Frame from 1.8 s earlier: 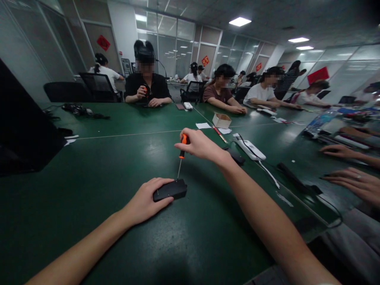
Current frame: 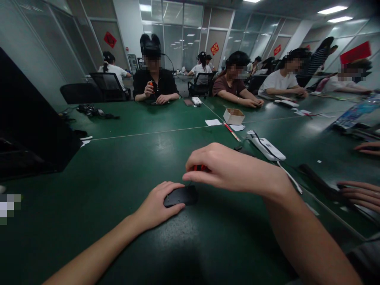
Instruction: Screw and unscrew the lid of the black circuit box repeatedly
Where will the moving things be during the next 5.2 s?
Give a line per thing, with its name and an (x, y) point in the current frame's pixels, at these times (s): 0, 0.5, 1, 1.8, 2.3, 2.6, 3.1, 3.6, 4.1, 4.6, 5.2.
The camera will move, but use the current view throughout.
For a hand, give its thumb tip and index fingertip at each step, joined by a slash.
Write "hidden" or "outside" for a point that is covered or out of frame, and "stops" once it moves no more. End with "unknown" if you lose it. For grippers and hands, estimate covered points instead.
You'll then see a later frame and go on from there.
orange and black screwdriver: (197, 169) (191, 172) (191, 172) (184, 182) (178, 185) (178, 196) (185, 190) (184, 191) (188, 185) (183, 193) (205, 188)
right hand: (188, 176)/(191, 179) (190, 176)/(182, 173) (193, 175)/(179, 171) (178, 177)/(177, 178) (172, 189)/(169, 189) (177, 192)/(178, 194) (180, 186)/(185, 188) (179, 188)/(184, 190) (183, 187)/(179, 186) (186, 196)/(171, 196) (211, 189)/(210, 195)

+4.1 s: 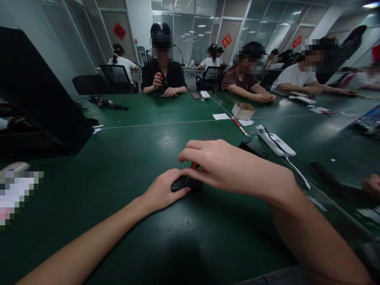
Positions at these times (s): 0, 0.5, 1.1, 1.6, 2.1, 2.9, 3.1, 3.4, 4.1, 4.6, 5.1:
orange and black screwdriver: (194, 167) (189, 173) (210, 173) (219, 168) (218, 166) (220, 167) (220, 172) (222, 176) (224, 173) (223, 177) (224, 173)
right hand: (190, 169)/(185, 168) (192, 176)/(178, 175) (216, 174)/(214, 179) (224, 169)/(220, 174) (225, 167)/(215, 171) (220, 171)/(216, 171) (214, 168)/(223, 171) (221, 165)/(230, 176) (223, 163)/(231, 174) (223, 169)/(236, 179) (221, 166)/(232, 176)

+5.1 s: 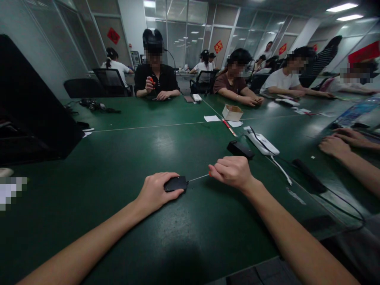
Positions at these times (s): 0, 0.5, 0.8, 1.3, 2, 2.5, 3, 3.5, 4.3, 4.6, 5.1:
orange and black screwdriver: (211, 173) (210, 172) (207, 176) (206, 176) (194, 175) (198, 168) (196, 165) (190, 170) (187, 174) (184, 179) (186, 181)
black circuit box: (175, 186) (174, 185) (174, 186) (175, 186) (171, 188) (171, 190) (171, 189) (172, 190) (172, 191) stops
flat black box lid: (175, 183) (174, 182) (174, 182) (175, 183) (171, 184) (171, 186) (171, 186) (171, 186) (171, 187) stops
left hand: (180, 190)/(179, 177) (180, 189)/(178, 177) (180, 191)/(179, 178) (181, 190)/(179, 177) (164, 193)/(165, 179) (165, 193)/(166, 180) (165, 193)/(167, 181) (165, 193)/(167, 180) stops
right hand: (207, 166)/(219, 175) (205, 165)/(217, 173) (202, 168)/(217, 175) (200, 166)/(211, 177) (195, 178)/(194, 175) (201, 167)/(196, 166) (199, 165)/(193, 165) (193, 169)/(188, 169) (191, 173)/(186, 173) (187, 179)/(183, 176) (188, 184)/(183, 181)

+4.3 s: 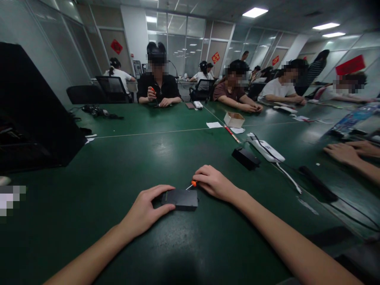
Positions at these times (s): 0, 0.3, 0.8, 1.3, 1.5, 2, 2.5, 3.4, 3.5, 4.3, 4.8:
orange and black screwdriver: (195, 183) (191, 188) (194, 191) (193, 188) (194, 187) (191, 187) stops
black circuit box: (180, 201) (180, 202) (180, 204) (180, 204) (181, 205) (179, 205) (177, 203) (270, 186) (269, 186) (273, 193) (274, 192)
flat black box lid: (180, 197) (180, 199) (180, 200) (180, 201) (181, 200) (163, 179) (166, 178) (182, 194) (188, 204) (275, 188) (274, 188)
left hand: (174, 206)/(176, 191) (175, 207)/(176, 192) (174, 207)/(175, 192) (174, 208)/(175, 194) (174, 207)/(174, 193) (152, 179)/(156, 187) (158, 181)/(158, 193) (179, 198)/(180, 203) (183, 207)/(186, 210) (182, 209)/(188, 206) (181, 210)/(187, 211)
right hand: (199, 182)/(194, 182) (196, 188)/(191, 185) (197, 194)/(191, 191) (198, 189)/(192, 187) (196, 187)/(191, 185) (196, 191)/(190, 184) (180, 218)/(175, 193) (268, 190)/(266, 179) (267, 190)/(265, 179) (287, 193)/(280, 183) (277, 193)/(271, 182)

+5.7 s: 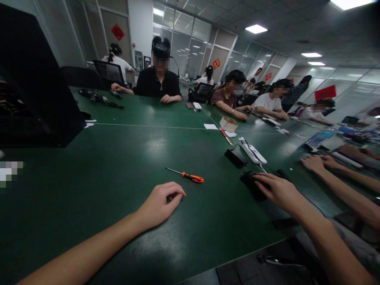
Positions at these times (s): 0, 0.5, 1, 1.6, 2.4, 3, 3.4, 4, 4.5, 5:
orange and black screwdriver: (186, 175) (186, 175) (186, 175) (186, 175) (179, 187) (183, 170) (192, 167) (190, 171) (189, 173) (184, 193)
black circuit box: (236, 158) (236, 158) (236, 158) (236, 158) (159, 179) (159, 186) (168, 192) stops
left hand: (182, 195)/(187, 199) (182, 195)/(187, 200) (182, 194)/(187, 199) (179, 191)/(183, 194) (163, 182)/(166, 168) (167, 187)/(170, 179) (173, 195)/(179, 187) (172, 196)/(177, 186) (172, 195)/(177, 184) (172, 197)/(180, 185)
right hand: (255, 184)/(251, 179) (262, 160)/(259, 165) (245, 169)/(249, 176) (247, 154)/(247, 159) (175, 195)/(167, 173) (186, 163)/(184, 152) (199, 169)/(210, 152) (198, 173)/(207, 156) (189, 180)/(205, 162) (180, 203)/(172, 191)

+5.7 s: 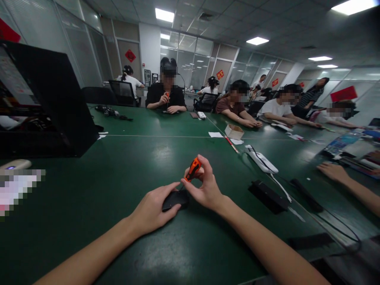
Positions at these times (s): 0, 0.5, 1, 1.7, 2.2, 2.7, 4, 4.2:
orange and black screwdriver: (189, 176) (189, 173) (189, 175) (193, 173) (195, 176) (190, 185) (184, 201) (184, 195)
black circuit box: (176, 200) (176, 201) (175, 201) (172, 200) (174, 200) (173, 201) (168, 201) (169, 200)
left hand: (177, 207)/(180, 185) (177, 207)/(182, 189) (176, 205)/(181, 189) (174, 207)/(176, 193) (176, 208)/(179, 193) (177, 209)/(180, 194) (176, 206)/(181, 198) (176, 205)/(181, 198)
right hand: (184, 183)/(197, 158) (185, 182)/(191, 154) (184, 183)/(194, 158) (189, 180)/(199, 153) (190, 183)/(206, 157) (184, 193)/(203, 166) (181, 209)/(196, 196) (181, 204)/(196, 183)

